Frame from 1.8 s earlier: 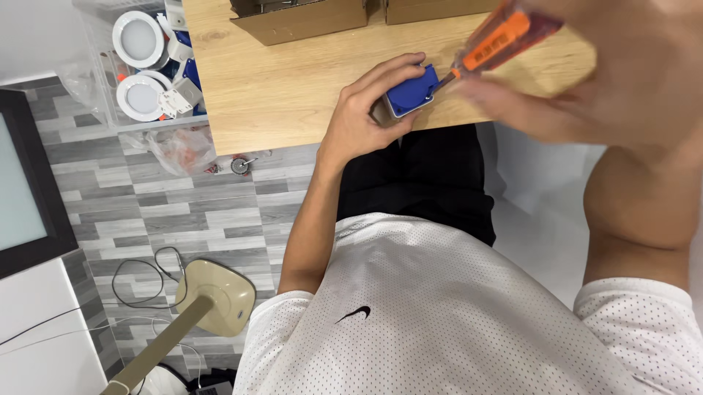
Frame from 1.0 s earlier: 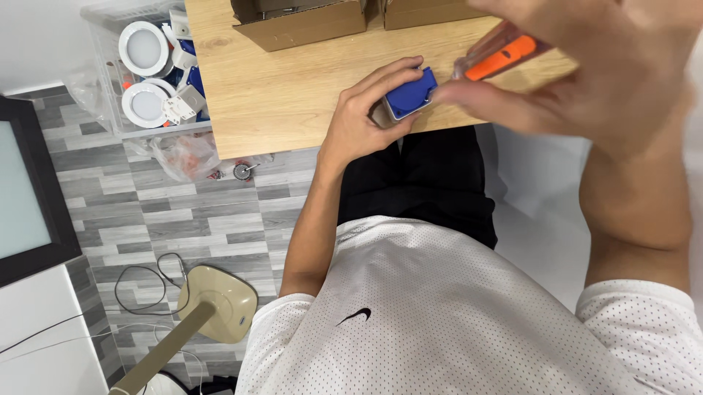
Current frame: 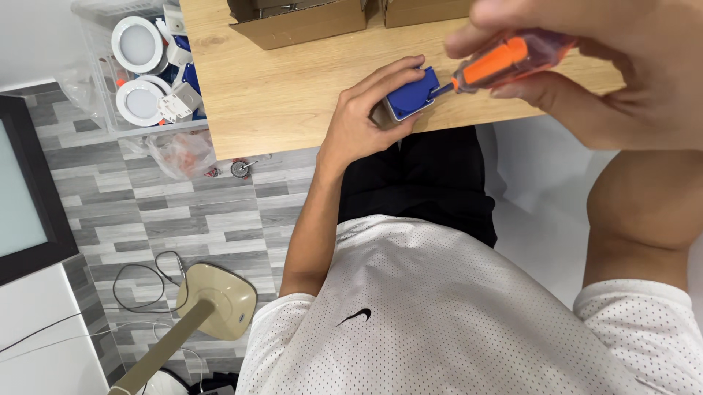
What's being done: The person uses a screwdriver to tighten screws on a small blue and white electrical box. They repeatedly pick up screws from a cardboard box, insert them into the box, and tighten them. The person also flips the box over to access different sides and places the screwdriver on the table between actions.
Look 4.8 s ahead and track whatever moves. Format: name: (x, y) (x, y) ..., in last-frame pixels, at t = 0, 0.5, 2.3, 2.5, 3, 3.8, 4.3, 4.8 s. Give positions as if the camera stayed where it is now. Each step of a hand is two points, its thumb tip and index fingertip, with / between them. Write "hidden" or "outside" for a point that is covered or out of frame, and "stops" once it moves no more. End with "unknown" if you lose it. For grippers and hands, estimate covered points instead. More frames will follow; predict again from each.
orange-handled screwdriver: (497, 64) (492, 53) (412, 6) (361, 2) outside (513, 140) (509, 156) (520, 156)
small metal screw: hidden hidden hidden hidden outside (353, 123) (359, 152) (391, 182)
left hand: (424, 119)/(425, 79) (425, 119)/(425, 79) (430, 112)/(421, 78) (425, 109)/(423, 83) (435, 112)/(421, 74) (358, 141)/(350, 123) (363, 165)/(359, 158) (395, 196)/(394, 188)
right hand: (498, 81)/(486, 39) (453, 77)/(487, 12) (428, 29)/outside (389, 27)/outside (408, 9)/outside (563, 157)/(606, 143) (550, 170)/(590, 149) (549, 168)/(584, 138)

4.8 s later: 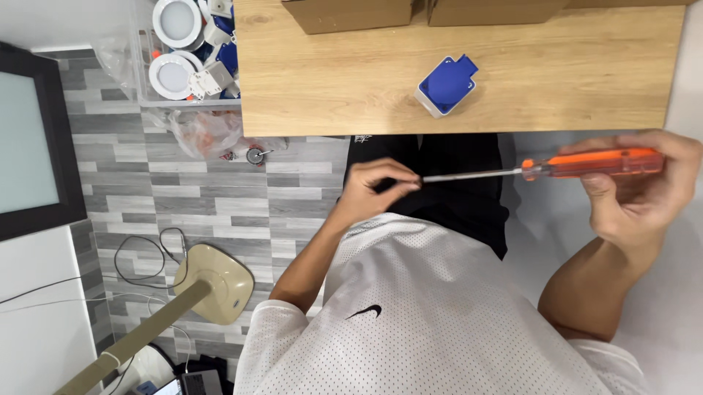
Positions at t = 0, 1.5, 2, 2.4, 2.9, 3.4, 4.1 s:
orange-handled screwdriver: (555, 167) (445, 76) (468, 48) (471, 36) (486, 67) (490, 54) (493, 49)
small metal screw: (417, 180) hidden (460, 106) (465, 104) (466, 104) hidden hidden
left hand: (420, 194)/(420, 186) (466, 86)/(467, 21) (458, 71)/(478, 10) (506, 64)/(485, 8) (518, 85)/(522, 20) (489, 64)/(534, 26) (485, 62)/(518, 12)
right hand: (584, 182)/(624, 156) (438, 123)/(451, 70) (438, 122)/(454, 74) (440, 121)/(451, 69) (455, 114)/(449, 77) (439, 118)/(451, 75) (439, 121)/(454, 77)

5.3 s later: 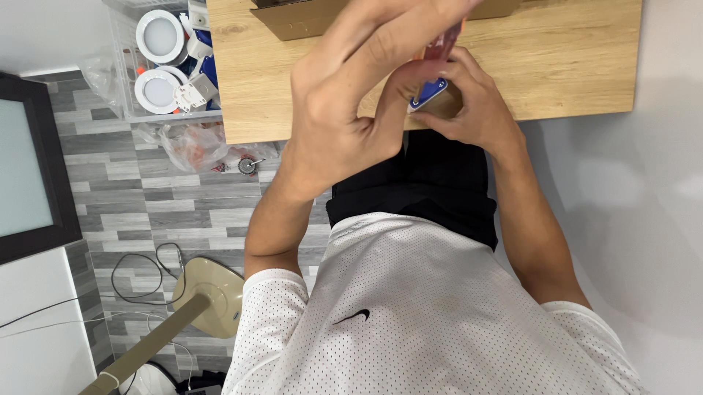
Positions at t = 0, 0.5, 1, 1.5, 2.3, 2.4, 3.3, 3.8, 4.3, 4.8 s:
orange-handled screwdriver: (437, 46) (439, 43) (447, 44) (445, 50) (448, 49) (451, 54) (455, 55) (455, 56) (453, 51) (439, 42)
blue and white electrical box: (429, 91) (424, 85) (417, 81) (414, 83) (414, 81) (426, 88) (414, 85) (415, 87) (413, 88) (429, 75)
left hand: (414, 54)/(453, 11) (447, 56)/(449, 7) (462, 72)/(447, 6) (466, 74)/(454, 8) (437, 72)/(466, 4) (427, 70)/(468, 11) (447, 73)/(475, 5) (453, 71)/(473, 9) (457, 72)/(458, 9) (455, 67)/outside

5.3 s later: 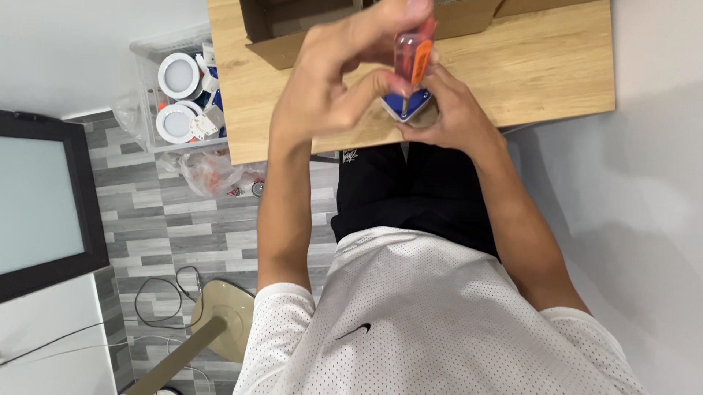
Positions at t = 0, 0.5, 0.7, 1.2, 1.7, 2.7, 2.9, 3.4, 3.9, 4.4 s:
orange-handled screwdriver: (412, 61) (403, 114) (258, 178) (158, 78) (193, 53) (202, 84) (209, 93) (206, 72) (196, 93) (182, 103)
blue and white electrical box: (408, 104) (420, 111) (408, 105) (406, 100) (407, 84) (423, 114) (421, 114) (422, 116) (417, 106) (401, 78)
small metal screw: (404, 116) (405, 121) (406, 122) (401, 122) (405, 112) hidden hidden hidden hidden (397, 102)
left hand: (407, 71)/(420, 18) (406, 111)/(391, 83) (279, 214)/(298, 150) (157, 97)/(33, 123) (215, 76)/(123, 71) (215, 108)/(174, 75) (228, 115)/(168, 87) (229, 89)/(173, 66) (216, 119)/(151, 90) (205, 132)/(104, 156)
right hand: (400, 129)/(404, 85) (400, 137)/(409, 99) (399, 138)/(405, 90) (396, 141)/(410, 89) (399, 123)/(414, 74) (413, 148)/(415, 124) (411, 146)/(430, 102) (413, 151)/(425, 108) (409, 141)/(430, 101) (393, 114)/(406, 66)

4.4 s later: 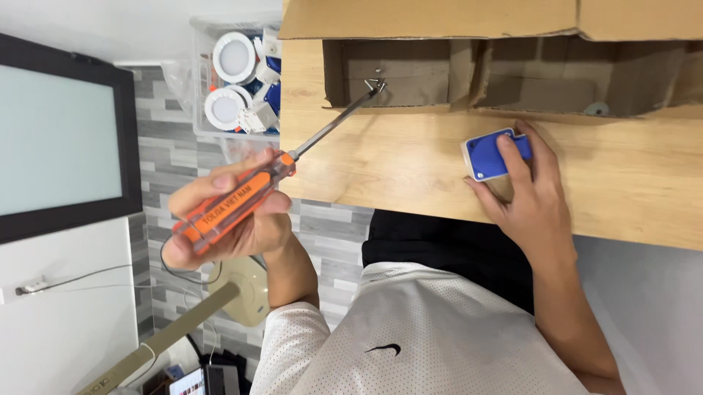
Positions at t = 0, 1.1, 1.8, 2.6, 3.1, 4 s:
orange-handled screwdriver: (264, 180) (359, 246) (354, 240) (363, 249) (310, 229) (406, 199)
blue and white electrical box: (494, 156) (500, 151) (500, 151) (500, 151) (491, 148) (474, 164)
small metal screw: (480, 176) (518, 162) (518, 162) (518, 162) (482, 163) (482, 182)
small metal screw: (376, 90) (492, 239) (488, 237) (490, 234) (447, 220) (460, 245)
left hand: (279, 204)/(183, 249) (346, 267)/(263, 248) (342, 257)/(264, 240) (362, 269)/(276, 253) (322, 229)/(206, 260) (452, 211)/(391, 189)
right hand: (470, 184)/(504, 146) (490, 243)/(495, 237) (488, 243)/(492, 237) (486, 236)/(491, 237) (452, 182)/(499, 138) (455, 192)/(469, 161)

